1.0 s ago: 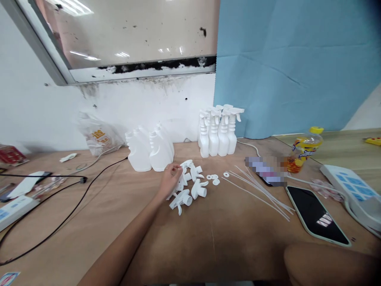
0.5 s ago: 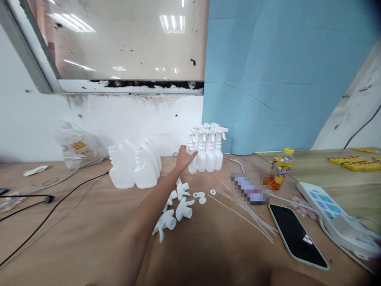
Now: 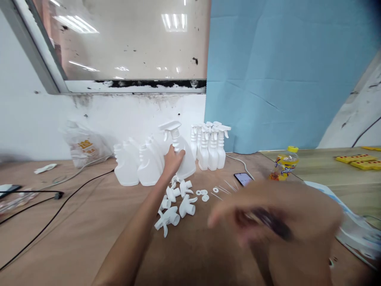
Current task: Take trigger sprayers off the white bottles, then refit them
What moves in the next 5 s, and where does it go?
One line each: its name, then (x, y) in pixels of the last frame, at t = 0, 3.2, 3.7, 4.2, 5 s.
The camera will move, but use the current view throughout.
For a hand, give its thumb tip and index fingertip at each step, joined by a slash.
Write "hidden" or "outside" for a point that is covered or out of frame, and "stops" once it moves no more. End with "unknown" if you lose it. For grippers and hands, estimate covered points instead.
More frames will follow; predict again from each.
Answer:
white plastic bottle: (185, 161) (117, 181) stops
white trigger sprayer: (171, 127) (226, 161) (238, 153) (216, 168) (122, 221)
thin metal screwdriver: (271, 222) (241, 168) (252, 166) (235, 174) (251, 270)
thin translucent dip tube: hidden (251, 204) (253, 199) (244, 201) hidden
left hand: (173, 150)/(170, 145) (111, 162)/(101, 160) unknown
right hand: (231, 250)/(215, 229) (220, 163)/(225, 170) (230, 158)/(239, 168) (212, 169)/(217, 176) (234, 273)/outside

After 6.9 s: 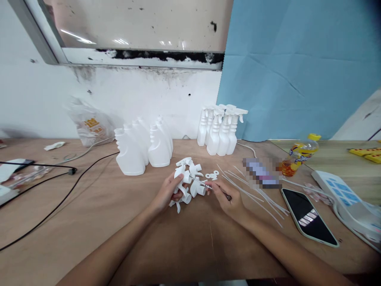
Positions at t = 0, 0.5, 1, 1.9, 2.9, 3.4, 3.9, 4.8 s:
white trigger sprayer: (182, 174) (180, 175) (182, 185) (168, 168) (183, 172) (184, 182) hidden hidden
white plastic bottle: (202, 134) (202, 134) (202, 134) (202, 134) (202, 134) (202, 134) (200, 134) (201, 166)
thin metal screwdriver: (219, 191) (216, 195) (217, 192) (218, 192) (245, 176) hidden hidden (229, 129)
left hand: (174, 174)/(173, 181) (174, 174)/(173, 182) (178, 181)/(174, 191) (163, 167)/(161, 171) (174, 165)/(175, 162) (174, 163)/(176, 162) (167, 164)/(169, 162) (197, 144)/(191, 135)
right hand: (204, 186)/(196, 185) (197, 194)/(196, 189) (199, 189)/(198, 195) (202, 189)/(193, 178) (234, 165)/(234, 176) (214, 144)/(207, 143) (188, 111)/(191, 110) (198, 123)/(199, 126)

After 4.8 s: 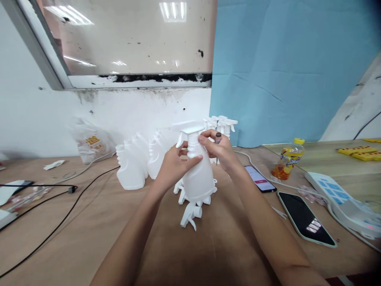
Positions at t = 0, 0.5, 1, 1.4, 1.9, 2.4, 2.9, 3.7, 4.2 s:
white plastic bottle: (198, 175) (192, 180) (185, 181) (168, 191) (155, 174) stops
white trigger sprayer: (192, 129) (191, 135) (191, 135) (210, 124) (244, 131) (237, 152) (233, 152) (185, 179) (184, 178)
thin metal screwdriver: (218, 141) (211, 143) (208, 153) (205, 162) (250, 155) (244, 159) (245, 161) (216, 184) (210, 202)
thin translucent dip tube: hidden hidden hidden (186, 147) (238, 172) (249, 187) (256, 200) (248, 205) (248, 205)
left hand: (192, 156)/(186, 147) (188, 162)/(186, 156) (183, 160)/(181, 151) (170, 172)/(174, 165) (146, 162)/(138, 159) (138, 158)/(136, 152) (158, 144)/(156, 135) (170, 177)/(172, 189) (173, 178)/(173, 188)
right hand: (190, 137)/(192, 138) (185, 144)/(186, 148) (180, 146)/(183, 141) (200, 131)/(190, 132) (236, 140)/(232, 143) (229, 155)/(238, 163) (229, 155)/(227, 154) (203, 183)/(195, 183) (195, 201)/(188, 199)

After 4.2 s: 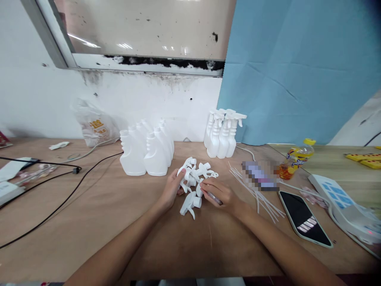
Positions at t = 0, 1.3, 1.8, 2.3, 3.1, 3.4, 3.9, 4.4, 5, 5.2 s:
white trigger sprayer: (187, 169) (185, 179) (188, 182) (187, 180) (186, 176) (186, 177) (188, 181) (186, 180) (175, 171) (178, 174)
thin metal screwdriver: (211, 195) (217, 188) (220, 187) (216, 188) (214, 199) (211, 196) (222, 188) (217, 193) (228, 179) (233, 174)
left hand: (176, 169)/(174, 178) (178, 172)/(178, 185) (183, 176)/(182, 189) unknown
right hand: (197, 192)/(189, 190) (198, 183)/(192, 187) (202, 184)/(198, 190) (199, 183)/(193, 187) (198, 193)/(188, 188) (195, 194)/(185, 186) (202, 185)/(195, 188) (197, 186)/(188, 187) (210, 174)/(202, 169) (214, 168)/(207, 169)

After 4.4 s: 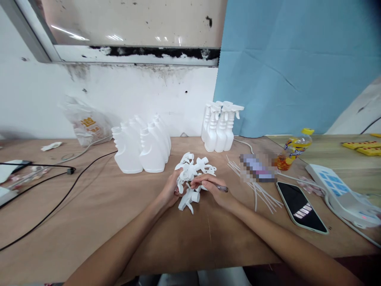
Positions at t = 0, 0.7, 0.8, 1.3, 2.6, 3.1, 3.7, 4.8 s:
white trigger sprayer: (183, 175) (172, 166) (175, 169) (181, 179) (167, 201) stops
white plastic bottle: (205, 130) (205, 130) (205, 130) (205, 130) (188, 176) (188, 172) (179, 178) (123, 166)
white trigger sprayer: (208, 106) (208, 106) (208, 106) (208, 106) (203, 116) (204, 117) (221, 100) (244, 145)
thin metal screwdriver: (214, 187) (226, 172) (230, 167) hidden (222, 126) (218, 126) (231, 123) (248, 159)
thin translucent dip tube: hidden hidden hidden hidden hidden hidden (209, 130) (254, 189)
left hand: (174, 167)/(175, 180) (168, 164)/(167, 170) (169, 165)/(168, 172) (177, 174)/(178, 172) (199, 144)/(190, 139) (197, 144)/(178, 136) (192, 150)/(180, 133) (108, 144)/(102, 137)
right hand: (194, 181)/(185, 182) (208, 168)/(200, 164) (212, 162)/(205, 163) (215, 130)/(211, 130) (189, 129)/(187, 126) (193, 126)/(194, 118) (214, 108)/(202, 113) (232, 146)/(239, 154)

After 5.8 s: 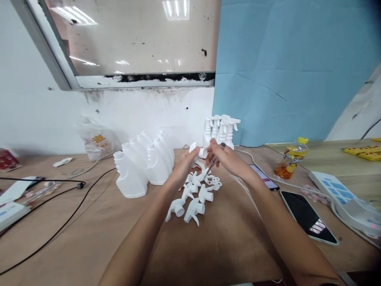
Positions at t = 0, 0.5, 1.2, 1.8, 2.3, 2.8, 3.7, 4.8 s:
white trigger sprayer: (198, 152) (191, 155) (191, 156) (194, 169) (192, 169) (193, 167) hidden hidden
white plastic bottle: (221, 149) (221, 149) (221, 149) (221, 149) (221, 149) (221, 149) (198, 180) (194, 180)
white trigger sprayer: (224, 121) (224, 121) (224, 121) (224, 121) (224, 121) (224, 121) (209, 134) (206, 141)
thin metal screwdriver: (216, 156) (222, 152) (221, 151) (222, 160) (229, 150) (236, 133) (224, 142) (221, 146)
left hand: (190, 147)/(194, 156) (183, 146)/(185, 157) (185, 149)/(184, 162) (192, 171)/(185, 172) (190, 188)/(184, 185) (193, 170)/(189, 163) (202, 160)/(199, 151) (195, 161)/(192, 150)
right hand: (201, 142)/(195, 156) (198, 150)/(196, 155) (200, 145)/(199, 154) (201, 165)/(202, 172) (209, 145)/(209, 155) (230, 117)/(213, 126) (195, 142)/(200, 140) (195, 147)/(195, 137)

